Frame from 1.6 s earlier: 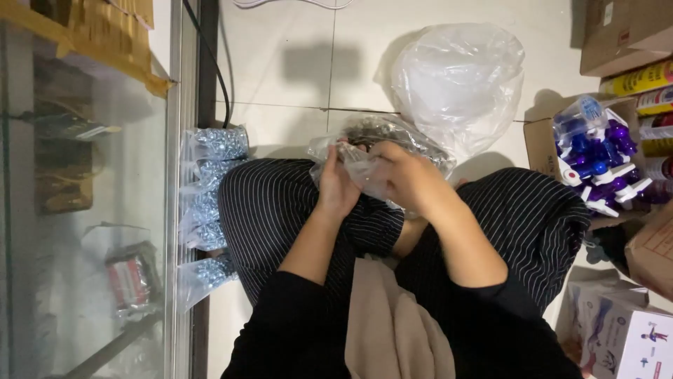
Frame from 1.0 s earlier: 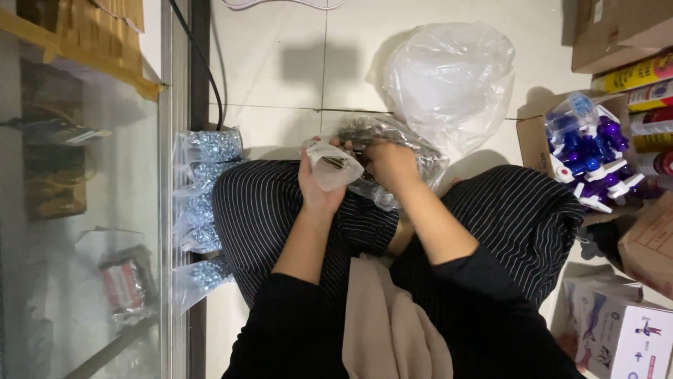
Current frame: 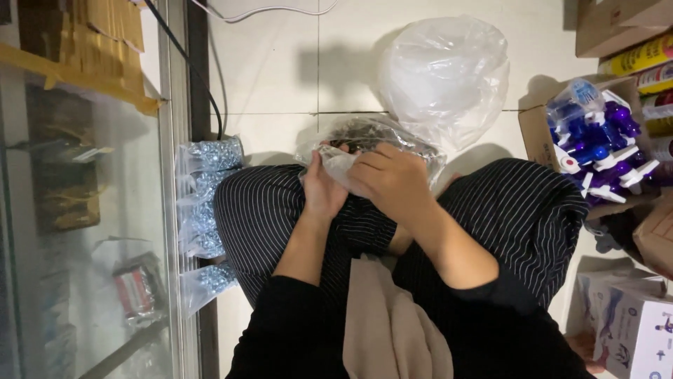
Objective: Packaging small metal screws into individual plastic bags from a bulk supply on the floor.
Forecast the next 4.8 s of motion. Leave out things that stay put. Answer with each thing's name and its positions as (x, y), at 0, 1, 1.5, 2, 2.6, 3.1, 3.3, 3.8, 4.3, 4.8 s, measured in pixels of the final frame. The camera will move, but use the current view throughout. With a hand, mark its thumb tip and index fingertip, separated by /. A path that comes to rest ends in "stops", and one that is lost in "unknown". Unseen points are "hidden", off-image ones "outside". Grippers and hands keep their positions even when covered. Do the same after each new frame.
small clear plastic bag: (342, 168) (347, 172) (333, 171) (336, 172) (353, 178) (354, 189) (359, 190) (354, 195) (350, 185) (358, 188)
metal screw: hidden hidden hidden hidden (407, 170) (359, 200) hidden hidden hidden hidden
left hand: (314, 149)/(330, 141) (310, 149)/(330, 141) (302, 150)/(317, 143) (302, 153)/(318, 143) (320, 152)/(339, 144) (338, 163)/(364, 160) (342, 165)/(367, 164) (345, 166)/(364, 164) (318, 161)/(343, 154) (325, 162)/(349, 160)
right hand: (350, 168)/(354, 173) (355, 179)/(370, 184) (355, 167)/(358, 170) (357, 170)/(360, 182) (396, 178)/(420, 145) (359, 201)/(360, 198) (362, 193)/(369, 199) (367, 205)/(350, 201) (389, 188)/(385, 188) (399, 182)/(400, 177)

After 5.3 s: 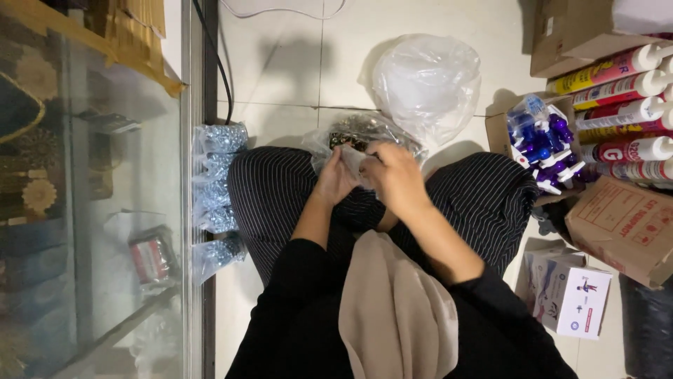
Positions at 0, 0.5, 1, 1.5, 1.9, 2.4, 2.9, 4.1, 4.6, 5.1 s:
left hand: (336, 145)/(357, 149) (337, 142)/(357, 145) (331, 135)/(350, 134) (332, 139)/(354, 140) (330, 136)/(347, 134) (333, 135)/(350, 136) (335, 140)/(359, 140) (341, 141)/(357, 145) stops
right hand: (364, 165)/(365, 157) (402, 191)/(386, 185) (376, 166)/(377, 158) (371, 164)/(369, 151) (375, 169)/(372, 155) (392, 167)/(389, 164) (351, 165)/(354, 161) (359, 163)/(362, 164) (360, 165)/(363, 173) (364, 190)/(371, 185)

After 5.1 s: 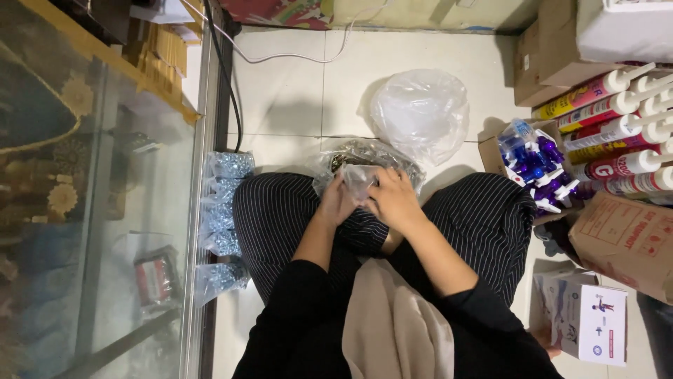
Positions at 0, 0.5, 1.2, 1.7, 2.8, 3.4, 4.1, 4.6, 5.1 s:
left hand: (344, 165)/(362, 165) (344, 164)/(360, 160) (355, 176)/(351, 161) (342, 160)/(355, 155) (330, 158)/(343, 155) (332, 158)/(347, 155) (335, 155)/(354, 154) (332, 158)/(347, 158) (332, 156)/(347, 157)
right hand: (365, 203)/(371, 198) (373, 195)/(374, 196) (384, 195)/(397, 201) (365, 179)/(370, 180) (374, 165)/(371, 163) (399, 153)/(397, 148) (368, 167)/(357, 165) (386, 143)/(384, 137) (396, 141)/(397, 130)

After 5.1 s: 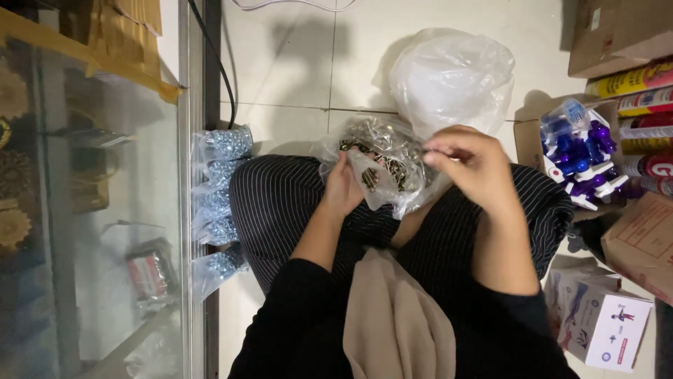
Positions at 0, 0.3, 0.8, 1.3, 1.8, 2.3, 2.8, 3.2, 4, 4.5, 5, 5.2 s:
small clear plastic bag: (371, 177) (368, 180) (368, 181) (357, 179) (361, 178) (362, 179) (362, 182) (366, 181) (357, 181) (353, 179) stops
left hand: (340, 150)/(358, 151) (342, 151)/(362, 147) (338, 152)/(357, 152) (328, 151)/(347, 151) (330, 151)/(346, 151) (330, 153)/(346, 151) (330, 154)/(351, 153) (335, 153)/(348, 150) (328, 152)/(350, 151) (322, 151)/(340, 149) (329, 149)/(345, 145) (331, 152)/(348, 144)
right hand: (421, 160)/(424, 147) (377, 185)/(382, 175) (393, 174)/(380, 169) (384, 184)/(380, 175) (387, 186)/(382, 176) (381, 189)/(379, 181) (391, 183)/(394, 179) (410, 225)/(409, 217) (406, 163)/(391, 158) (372, 184)/(373, 178) (383, 198)/(376, 193) (367, 166)/(369, 167)

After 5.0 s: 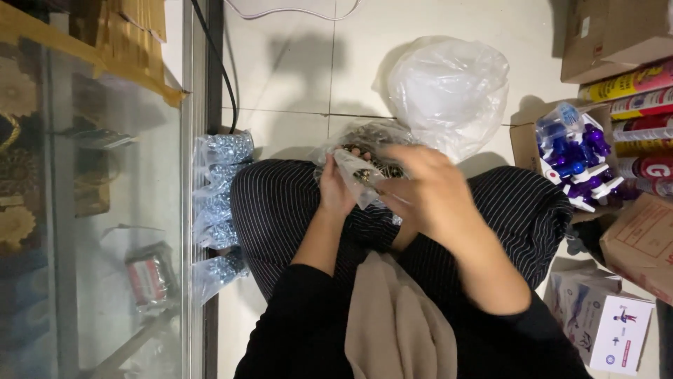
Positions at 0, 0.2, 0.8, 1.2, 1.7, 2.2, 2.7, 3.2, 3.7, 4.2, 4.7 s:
right hand: (384, 192)/(378, 188) (368, 164)/(369, 165) (387, 170)/(380, 165) (379, 178)/(375, 172) (364, 187)/(367, 184) (388, 177)/(376, 175) (373, 199)/(383, 195) (408, 185)/(408, 176) (367, 167)/(365, 161) (372, 187)/(350, 181) (379, 186)/(379, 177)

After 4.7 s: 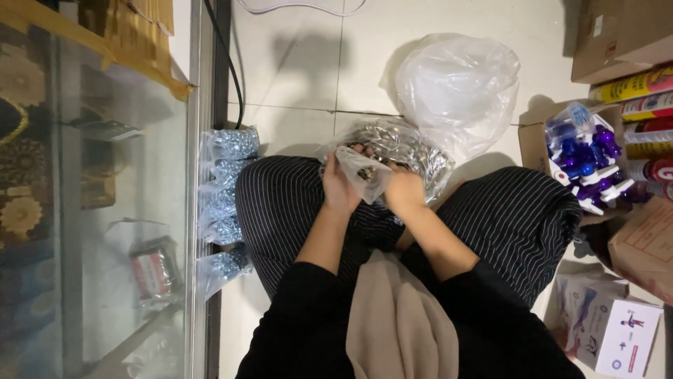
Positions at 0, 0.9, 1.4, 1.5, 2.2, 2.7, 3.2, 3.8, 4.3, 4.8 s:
small clear plastic bag: (363, 175) (360, 180) (369, 193) (371, 195) (369, 183) (367, 178) (376, 176) (375, 175) (379, 179) (353, 179)
metal screw: hidden hidden hidden hidden hidden (415, 180) (432, 191) hidden hidden hidden
left hand: (331, 149)/(344, 146) (338, 156)/(357, 146) (334, 177)/(362, 169) (336, 176)/(367, 168) (336, 166)/(359, 154) (334, 159)/(357, 152) (346, 152)/(367, 147) (358, 152)/(375, 158) (360, 146)/(379, 144) (331, 160)/(344, 154)
right hand: (385, 183)/(385, 175) (372, 194)/(376, 191) (430, 196)/(421, 200) (410, 188)/(401, 192) (385, 197)/(386, 195) (409, 188)/(404, 173) (422, 199)/(426, 190) (393, 180)/(391, 176) (402, 180)/(392, 175) (386, 180)/(384, 171)

